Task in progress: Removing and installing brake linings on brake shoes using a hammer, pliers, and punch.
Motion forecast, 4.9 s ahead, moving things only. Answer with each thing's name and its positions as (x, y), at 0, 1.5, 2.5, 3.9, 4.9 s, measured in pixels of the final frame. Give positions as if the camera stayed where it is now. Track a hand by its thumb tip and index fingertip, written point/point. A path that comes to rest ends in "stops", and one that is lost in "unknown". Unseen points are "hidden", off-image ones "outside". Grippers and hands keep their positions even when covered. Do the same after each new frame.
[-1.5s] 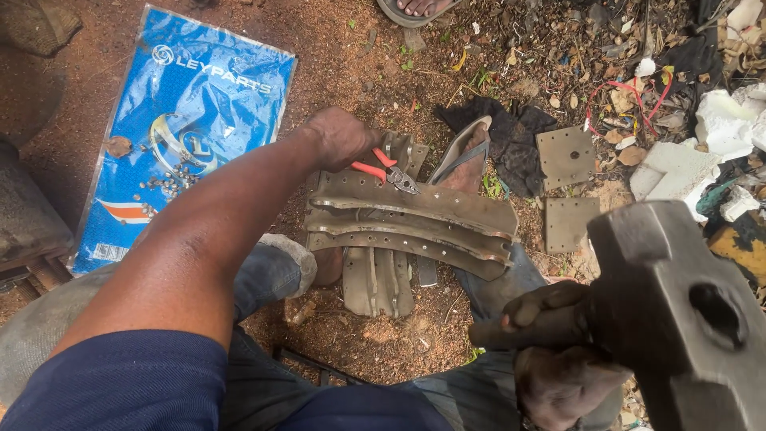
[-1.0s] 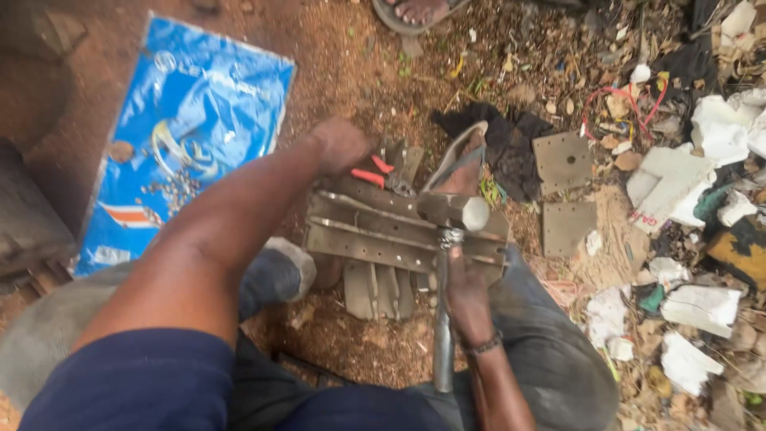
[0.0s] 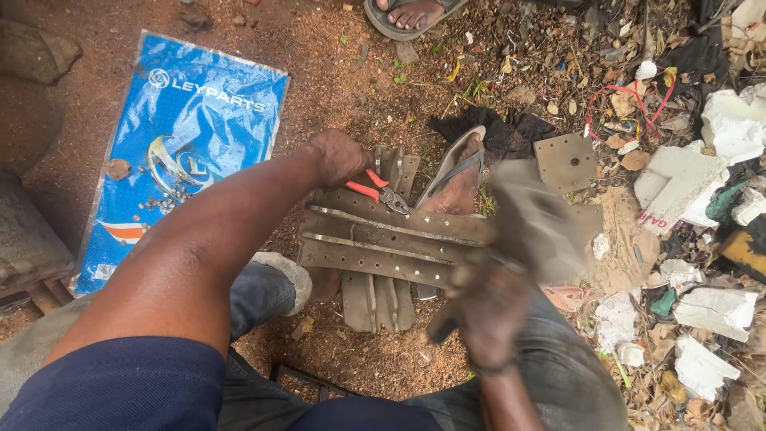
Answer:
steel-handled sledge hammer: (521, 245) (470, 262) (462, 264) (470, 254) (630, 270)
curved metal brake shoe: (395, 243) (402, 229) (408, 232) (405, 230) (389, 235)
left hand: (341, 170)/(351, 162) (336, 173)/(346, 163) (347, 171)/(353, 160) (348, 180)/(366, 157) (356, 171)/(365, 159)
right hand: (530, 284)/(502, 262) (478, 276)/(453, 290) (467, 278)/(444, 292) (478, 264)/(453, 275) (555, 366)/(536, 347)

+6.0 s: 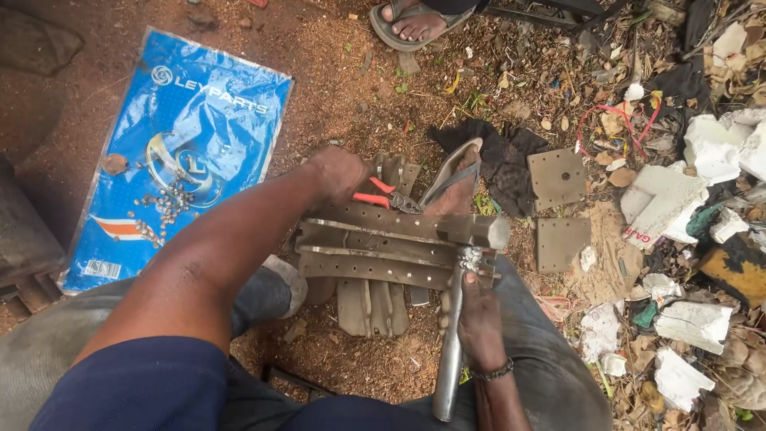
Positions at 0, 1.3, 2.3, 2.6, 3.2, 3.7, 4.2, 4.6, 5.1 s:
steel-handled sledge hammer: (467, 266) (458, 268) (476, 267) (609, 251) (442, 235) (488, 238) (465, 250) (466, 249) (482, 242)
left hand: (346, 190)/(356, 178) (355, 186)/(369, 174) (357, 189)/(372, 175) (357, 188)/(371, 176) (363, 183)/(376, 171) (357, 188)/(362, 180) stops
right hand: (471, 278)/(450, 291) (460, 278)/(441, 292) (474, 281)/(454, 295) (590, 295)/(538, 282) (461, 273)/(464, 273) (491, 254)/(468, 266) (468, 264)/(450, 276) (468, 264)/(450, 278) (485, 260)/(459, 271)

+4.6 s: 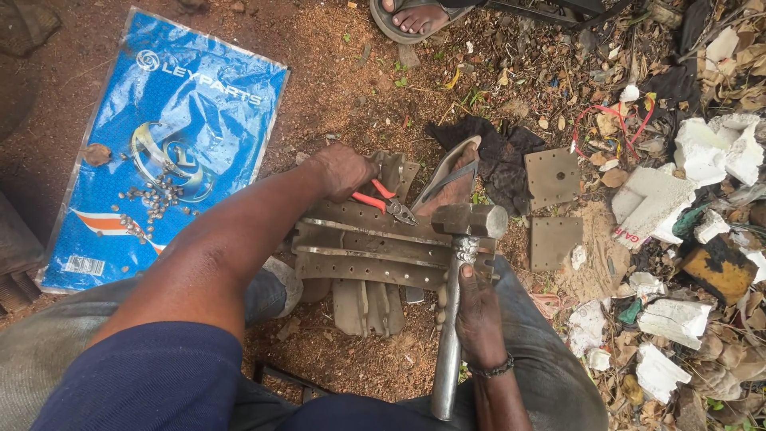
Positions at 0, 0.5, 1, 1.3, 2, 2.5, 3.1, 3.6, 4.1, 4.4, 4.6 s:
steel-handled sledge hammer: (463, 255) (481, 249) (641, 271) (576, 377) hidden hidden hidden hidden hidden hidden hidden
red-handled pliers with punch: (385, 202) (381, 201) (383, 203) (384, 205) (351, 109) (370, 136) (511, 297) (499, 210) (490, 216) (484, 213) (484, 212)
curved metal brake shoe: (390, 245) (390, 245) (390, 245) (390, 245) (390, 245) (411, 231) (360, 207) (383, 209) (383, 206) stops
square perforated brake lining: hidden hidden hidden hidden hidden hidden (306, 291) (297, 251) (296, 222) (276, 173) (266, 71)
left hand: (347, 187)/(361, 176) (347, 186)/(358, 176) (348, 185)/(358, 175) (354, 203)/(362, 177) (342, 166)/(324, 132) (373, 232)/(362, 209) (439, 318)/(453, 291) (292, 165)/(265, 168) (277, 193)/(264, 195) (264, 184)/(257, 177) (242, 80)/(232, 65)
right hand: (466, 271)/(446, 282) (485, 269)/(457, 277) (609, 291)/(574, 282) (670, 371)/(625, 376) unknown

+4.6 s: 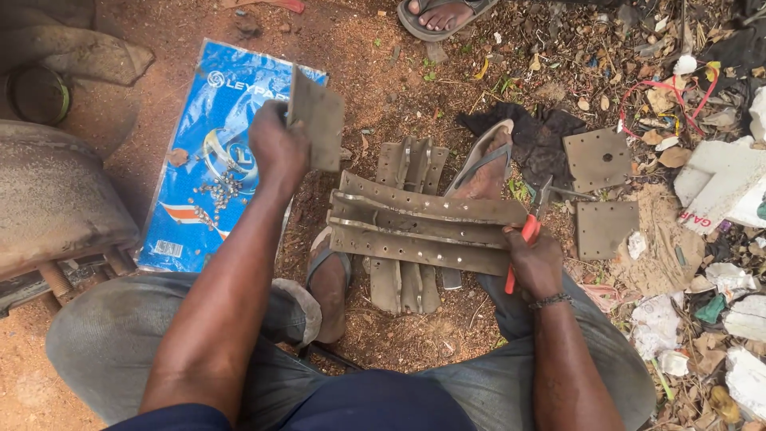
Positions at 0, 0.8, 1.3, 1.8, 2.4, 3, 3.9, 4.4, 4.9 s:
red-handled pliers with punch: (530, 230) (524, 228) (514, 228) (515, 225) (513, 240) (521, 255) (399, 182) (394, 202) (396, 207)
curved metal brake shoe: (425, 226) (418, 231) (413, 234) (411, 225) (405, 236) (389, 236) (407, 254) stops
square perforated brake lining: (316, 117) (465, 126) stops
left hand: (299, 127)/(291, 117) (334, 210)/(326, 215) (330, 206)/(316, 198) (334, 214)/(318, 205) (331, 211)/(314, 201) (479, 309)/(484, 286) (351, 167)/(356, 152) (373, 195)/(370, 179) (377, 195)/(374, 182)
right hand: (508, 231)/(521, 238) (503, 231)/(512, 230) (497, 228)/(492, 230) (496, 229)/(493, 232) (496, 235)/(492, 236) (496, 270)/(501, 247) (587, 266)/(581, 264) (733, 293)/(717, 281) outside

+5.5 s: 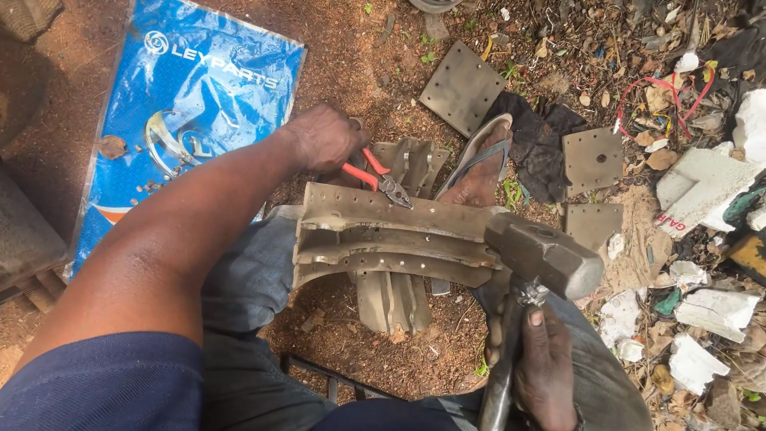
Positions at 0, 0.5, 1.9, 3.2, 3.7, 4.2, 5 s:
steel-handled sledge hammer: (531, 287) (654, 343) (471, 258) (562, 245) (522, 230) (507, 210) (508, 223)
red-handled pliers with punch: (378, 180) (375, 181) (364, 201) (354, 163) (342, 140) (361, 149) (384, 148)
curved metal brake shoe: (395, 237) (395, 237) (380, 256) (397, 260) (391, 235) (384, 218) (384, 205)
left hand: (345, 154)/(347, 142) (351, 167)/(347, 143) (343, 211)/(328, 156) (324, 195)/(317, 167) (313, 193)/(308, 176) (317, 183)/(314, 157) (346, 146)/(340, 121)
right hand: (539, 315)/(509, 310) (641, 353)/(642, 280) (468, 276)/(451, 289) (526, 262)/(528, 253) (496, 239)/(492, 232) (492, 233)/(490, 221) (510, 238)/(479, 243)

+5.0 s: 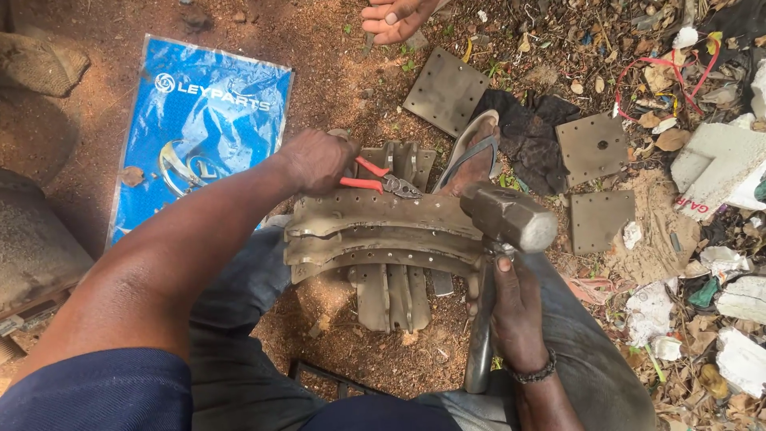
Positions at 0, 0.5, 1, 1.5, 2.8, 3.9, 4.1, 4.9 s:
steel-handled sledge hammer: (500, 245) (503, 248) (639, 330) (538, 211) (489, 271) (441, 263) (533, 270) (462, 249)
red-handled pliers with punch: (382, 181) (379, 186) (375, 193) (380, 166) (352, 265) (351, 250) stops
curved metal brake shoe: (385, 235) (387, 237) (390, 240) (382, 235) (358, 282) (350, 248) (360, 254) (356, 242)
left hand: (345, 182)/(339, 160) (338, 180)/(341, 160) (341, 166)/(345, 154) (336, 171)/(352, 147) (323, 299)/(311, 279) (312, 279)/(308, 263) (313, 282)/(309, 266) (316, 295)/(308, 277)
right hand: (501, 261)/(475, 267) (509, 261)/(481, 271) (551, 356)/(521, 342) (542, 220)/(505, 228) (468, 307)/(457, 283) (440, 283)/(434, 284) (479, 308)/(462, 301) (463, 269)/(449, 269)

